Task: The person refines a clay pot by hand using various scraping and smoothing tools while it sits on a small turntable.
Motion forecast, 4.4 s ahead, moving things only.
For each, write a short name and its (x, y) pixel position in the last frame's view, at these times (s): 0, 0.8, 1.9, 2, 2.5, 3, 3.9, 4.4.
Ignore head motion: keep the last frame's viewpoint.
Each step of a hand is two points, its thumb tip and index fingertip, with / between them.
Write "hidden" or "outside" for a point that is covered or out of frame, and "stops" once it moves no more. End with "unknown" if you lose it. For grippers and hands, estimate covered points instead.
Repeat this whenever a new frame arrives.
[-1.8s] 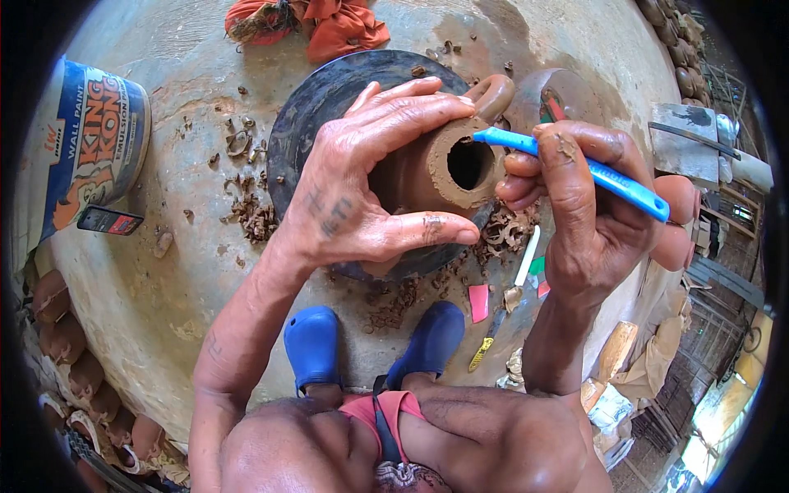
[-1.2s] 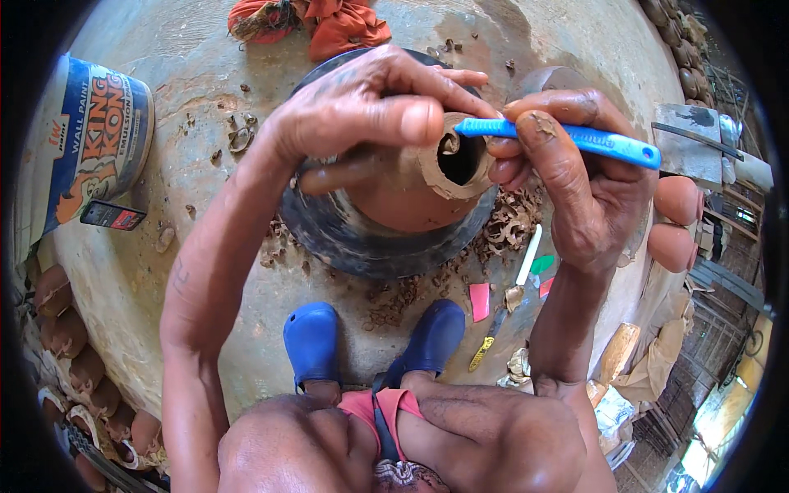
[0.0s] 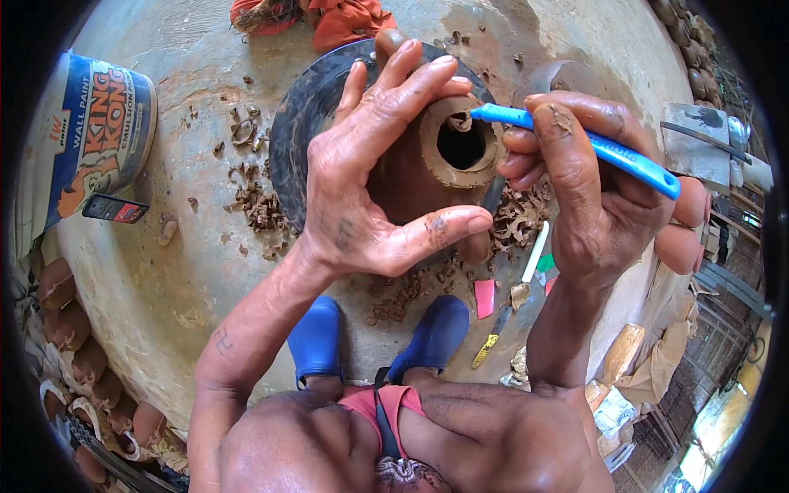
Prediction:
two-handled clay pot: (429, 160) (419, 166) (432, 153) (424, 150) (426, 150) (425, 152) (434, 154) (418, 172)
round black turntable: (380, 154) (395, 174) (405, 166) (405, 166) (397, 161) (390, 163) (396, 166) (392, 161)
blue razor-handle scraping tool: (579, 139) (564, 123) (630, 202) (634, 182) (575, 120) (565, 101) (658, 167) (626, 210)
left hand: (472, 217)/(444, 60) (442, 73)/(500, 44) (460, 204)/(449, 87) (452, 205)/(441, 89) (451, 191)/(458, 95) (422, 198)/(457, 92) (427, 219)/(496, 108) (431, 184)/(436, 143)
right hand: (549, 110)/(534, 91) (537, 99)/(513, 82) (631, 183)/(620, 182) (648, 172)/(632, 163) (560, 89)/(540, 88) (547, 74)/(519, 79) (689, 166)/(661, 145) (639, 201)/(625, 205)

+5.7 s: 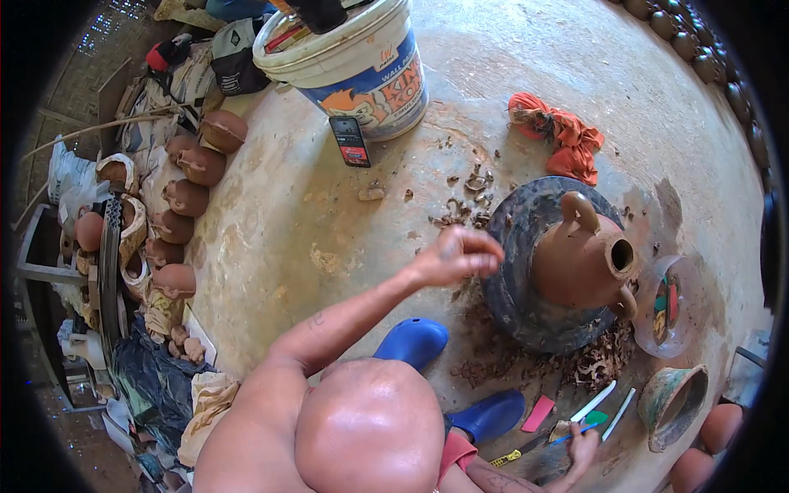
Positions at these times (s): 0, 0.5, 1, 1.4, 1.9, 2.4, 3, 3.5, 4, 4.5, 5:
round black turntable: (555, 267) (555, 267) (555, 267) (555, 267) (549, 265) (548, 270) (549, 264) (561, 283) stops
blue razor-handle scraping tool: (574, 433) (556, 443) (540, 449) (565, 445) (612, 368) (562, 280) (567, 294) (556, 272) (550, 278) (562, 279) (551, 273)
left hand: (498, 263)/(504, 261) (492, 354)/(511, 363) (473, 314)/(461, 313) (484, 243)/(473, 222) (488, 277)/(473, 221) (495, 282)/(488, 217) (494, 255)/(487, 215) (521, 258)/(526, 213) (528, 249)/(539, 219) stops
right hand: (576, 425)/(574, 434) (555, 436)/(554, 444) (539, 441)/(540, 450) (562, 433)/(564, 435) (600, 389)/(608, 373) (552, 316)/(568, 289) (549, 303)/(568, 281) (552, 299)/(559, 292) (547, 295)/(546, 279) (561, 292)/(557, 285) (551, 291)/(556, 281)

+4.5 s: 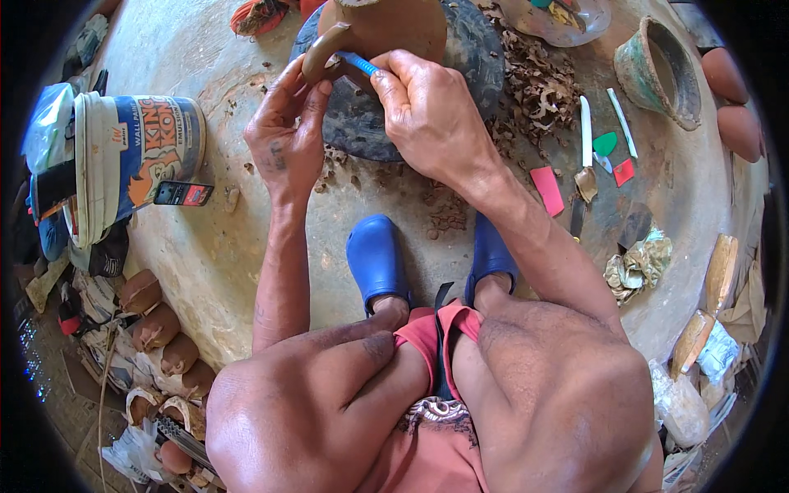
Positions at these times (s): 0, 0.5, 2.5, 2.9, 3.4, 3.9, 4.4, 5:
two-handled clay pot: (385, 25) (383, 22) (382, 38) (382, 38) (382, 38) (377, 39) (383, 43) (382, 37)
blue razor-handle scraping tool: (367, 68) (347, 79) (562, 38) (449, 90) (406, 82) (380, 89) stops
left hand: (326, 85)/(305, 57) (322, 86)/(302, 55) (294, 92)/(273, 91) (304, 103)/(285, 96) (310, 111)/(281, 93) (333, 102)/(307, 81) (324, 97)/(305, 74) (325, 97)/(305, 69)
right hand: (379, 77)/(376, 77) (367, 87)/(366, 76) (566, 61)/(559, 47) (463, 100)/(452, 83) (411, 108)/(408, 96) (390, 98)/(390, 91) (378, 97)/(372, 96) (367, 92)/(366, 84)

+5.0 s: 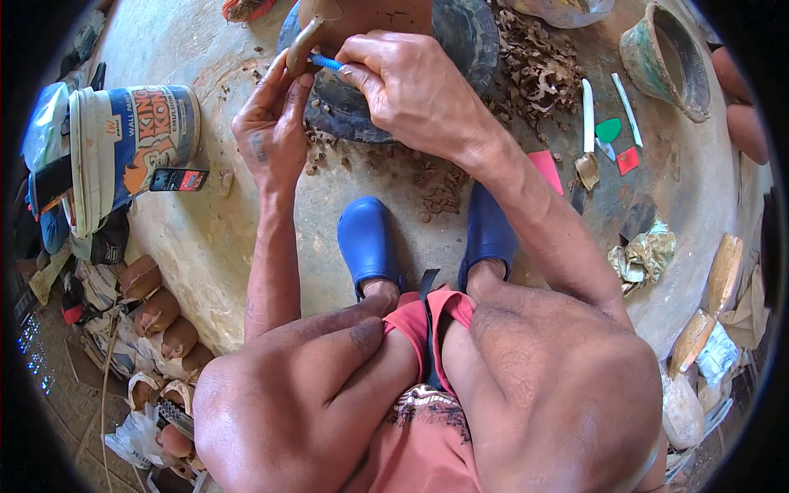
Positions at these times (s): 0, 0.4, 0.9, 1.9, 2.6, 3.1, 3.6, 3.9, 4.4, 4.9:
blue razor-handle scraping tool: (337, 65) (321, 62) (322, 66) (571, 125) (610, 189) stops
yellow-handled knife: (577, 201) (577, 201) (577, 201) (577, 201) (579, 224) (386, 161) (304, 106) (317, 100) (329, 87) (269, 134)
left hand: (307, 79)/(287, 53) (307, 77)/(292, 49) (309, 83)/(297, 51) (337, 116)/(329, 86) (315, 101)/(282, 96) (340, 101)/(304, 104) (368, 118)/(324, 120) (348, 109)/(307, 109) (304, 46)/(282, 35) (355, 98)/(348, 84)
right hand: (344, 71)/(344, 63) (352, 68)/(356, 62) (358, 72)/(364, 66) (578, 139)/(574, 129) (565, 232)/(585, 216) (506, 155)/(490, 127) (441, 100)/(422, 82) (455, 94)/(427, 71) (478, 74)/(449, 58) (445, 109)/(415, 92)

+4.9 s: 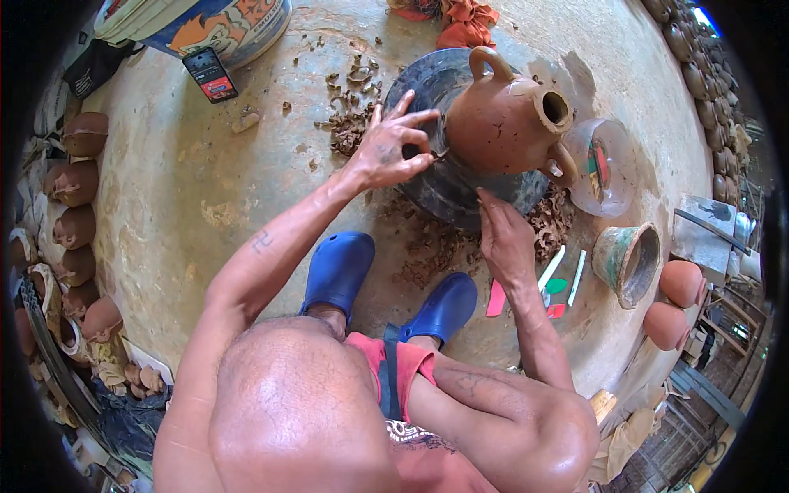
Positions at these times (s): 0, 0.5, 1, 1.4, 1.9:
yellow-handled knife: (480, 192) (467, 193) (473, 182) (451, 200) (478, 188)
left hand: (423, 155)/(426, 140) (423, 162)/(418, 108) (430, 185)/(417, 131) (428, 178)/(421, 125) (364, 145)/(357, 111)
right hand: (483, 218)/(476, 192) (478, 211)/(476, 186) (470, 197)/(474, 180) (450, 206)/(451, 188) (475, 202)/(477, 185)

